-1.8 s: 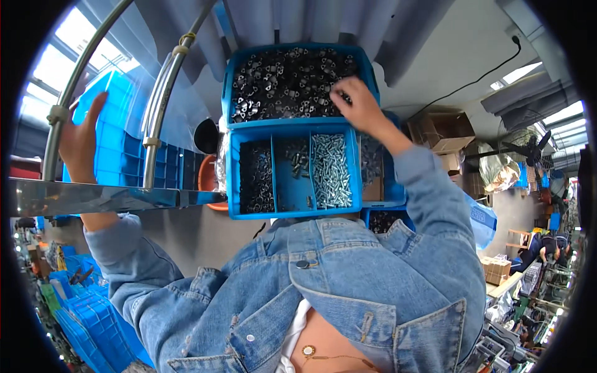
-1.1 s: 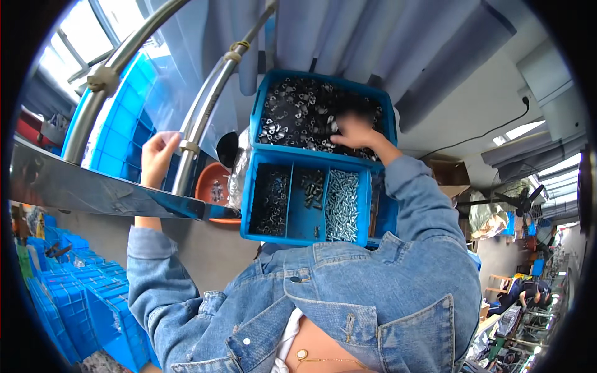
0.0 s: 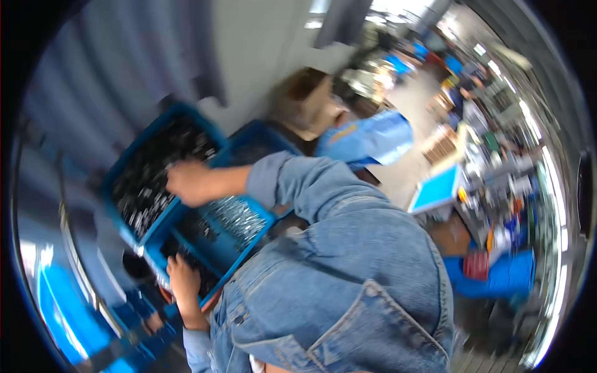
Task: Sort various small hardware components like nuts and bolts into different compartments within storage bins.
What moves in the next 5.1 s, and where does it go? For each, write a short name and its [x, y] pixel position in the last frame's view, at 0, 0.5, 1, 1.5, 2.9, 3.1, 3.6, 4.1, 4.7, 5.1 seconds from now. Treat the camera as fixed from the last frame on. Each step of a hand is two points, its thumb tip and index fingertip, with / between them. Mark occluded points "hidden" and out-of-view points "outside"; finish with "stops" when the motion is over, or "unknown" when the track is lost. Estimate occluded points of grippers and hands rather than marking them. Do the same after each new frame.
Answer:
handful of screws and black metal clips: hidden hidden hidden [250, 216] [179, 168] [188, 193] [216, 222] [218, 220] [216, 212] [217, 213]
left hand: [192, 270]/[180, 257] [189, 265]/[187, 263] [191, 265]/[189, 263] [189, 238]/[194, 242] [203, 230]/[194, 232] [205, 225]/[197, 225] [236, 232]/[228, 222] [239, 230]/[234, 218] [239, 219]/[229, 212] [239, 221]/[228, 212]
right hand: [187, 196]/[183, 190] [225, 229]/[223, 222] [231, 218]/[227, 216] [235, 202]/[250, 212] [170, 160]/[172, 165] [185, 178]/[185, 186] [203, 207]/[202, 211] [214, 204]/[210, 208] [208, 198]/[202, 202] [208, 200]/[202, 203]

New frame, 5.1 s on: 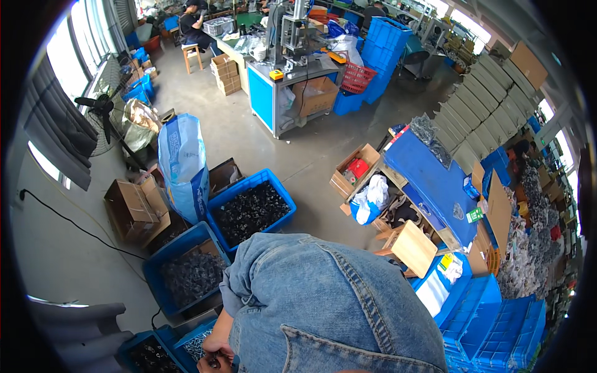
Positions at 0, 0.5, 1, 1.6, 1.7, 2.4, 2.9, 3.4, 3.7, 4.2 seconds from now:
handful of screws and black metal clips: [213, 361] [228, 361] outside outside [243, 371] hidden hidden hidden hidden hidden
left hand: [218, 353]/[211, 358] [238, 369]/[223, 371] outside outside outside outside outside outside outside outside
right hand: [203, 361]/[206, 367] [221, 361]/[226, 366] outside outside outside outside [232, 336]/[221, 339] [228, 347]/[226, 344] [230, 347]/[228, 346] [233, 345]/[231, 344]

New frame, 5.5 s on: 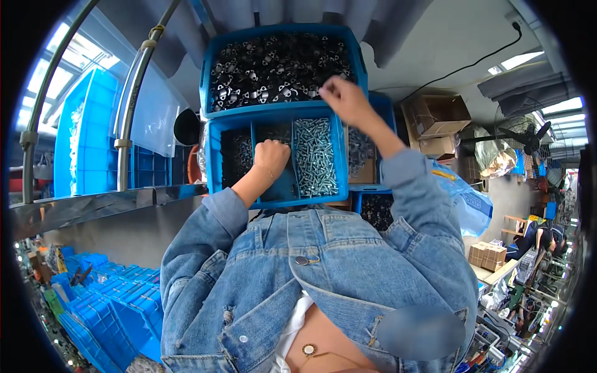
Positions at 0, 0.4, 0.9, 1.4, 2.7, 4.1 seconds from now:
left hand: [280, 153]/[278, 155] [281, 162]/[277, 158] [264, 155]/[259, 153] [288, 163]/[287, 157] [209, 211]/[202, 184] [238, 174]/[239, 169]
right hand: [324, 92]/[327, 96] [330, 78]/[327, 75] [317, 73]/[317, 72] [296, 139]/[283, 141] [182, 108]/[187, 107] [314, 158]/[311, 155]

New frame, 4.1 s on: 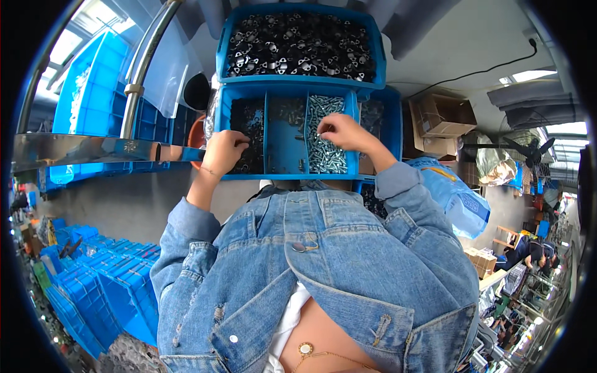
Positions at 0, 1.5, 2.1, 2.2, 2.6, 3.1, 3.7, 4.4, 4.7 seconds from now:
handful of screws and black metal clips: hidden hidden [323, 117] [328, 130] [326, 137] hidden hidden hidden hidden
left hand: [245, 143]/[246, 139] [290, 141]/[289, 139] [311, 130]/[312, 122] [317, 132]/[324, 124] [261, 148]/[265, 138] [209, 178]/[208, 155] [224, 159]/[228, 149] [245, 147]/[247, 142] [240, 137]/[248, 129]
right hand: [325, 136]/[321, 133] [315, 35]/[328, 41] [327, 98]/[315, 100] [326, 105]/[309, 109] [332, 120]/[318, 123] [199, 67]/[199, 74] [329, 132]/[324, 119] [325, 141]/[321, 137] [326, 137]/[320, 132]

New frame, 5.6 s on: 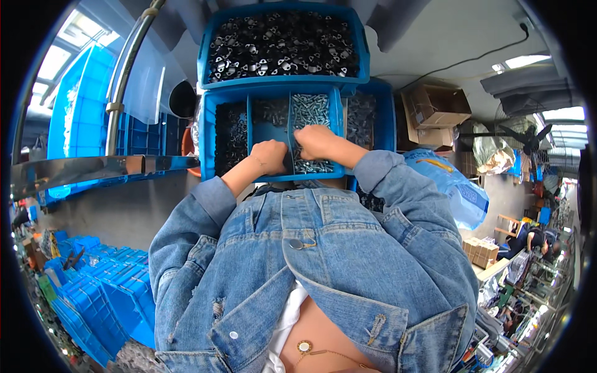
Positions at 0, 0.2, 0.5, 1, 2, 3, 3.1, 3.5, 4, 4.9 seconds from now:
handful of screws and black metal clips: hidden hidden hidden [303, 54] [279, 100] hidden hidden hidden hidden hidden
left hand: [283, 170]/[276, 159] [279, 166]/[279, 160] [280, 166]/[281, 161] [271, 162]/[269, 155] [216, 178]/[218, 172] [230, 148]/[235, 136] [238, 140]/[243, 130] [235, 144]/[235, 144] [228, 150]/[231, 144] [214, 130]/[222, 129]
right hand: [305, 149]/[306, 143] [303, 141]/[307, 137] [304, 45]/[298, 49] [300, 52]/[295, 56] [278, 80]/[270, 88] [312, 135]/[306, 123] [309, 141]/[303, 129] [309, 137]/[307, 131] [336, 109]/[328, 114] [315, 54]/[314, 55]

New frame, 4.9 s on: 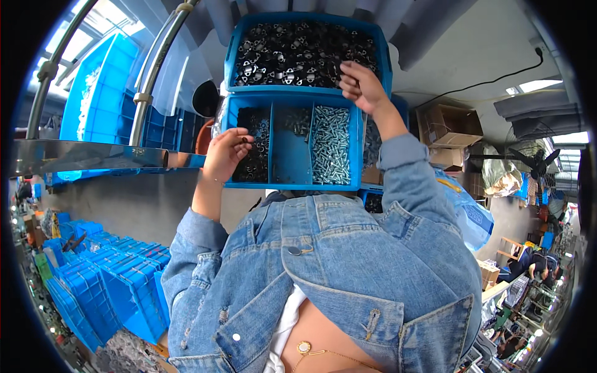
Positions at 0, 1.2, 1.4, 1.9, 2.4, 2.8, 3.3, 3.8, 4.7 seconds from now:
handful of screws and black metal clips: hidden [338, 149] [347, 154] [330, 148] [323, 141] hidden hidden hidden hidden
handful of dark washers and nuts: hidden [296, 109] [307, 121] hidden hidden hidden hidden hidden hidden
left hand: [237, 132]/[244, 131] [295, 98]/[307, 102] [301, 98]/[320, 105] [331, 128]/[340, 127] [228, 158]/[237, 155] [219, 187]/[219, 158] [172, 171]/[170, 163] [233, 40]/[232, 37] [246, 140]/[248, 131]
right hand: [343, 68]/[342, 69] [339, 140]/[332, 142] [358, 138]/[343, 140] [338, 129]/[326, 128] [322, 126]/[315, 128] [211, 72]/[209, 84] [328, 110]/[329, 104] [307, 138]/[312, 134] [338, 142]/[335, 146]

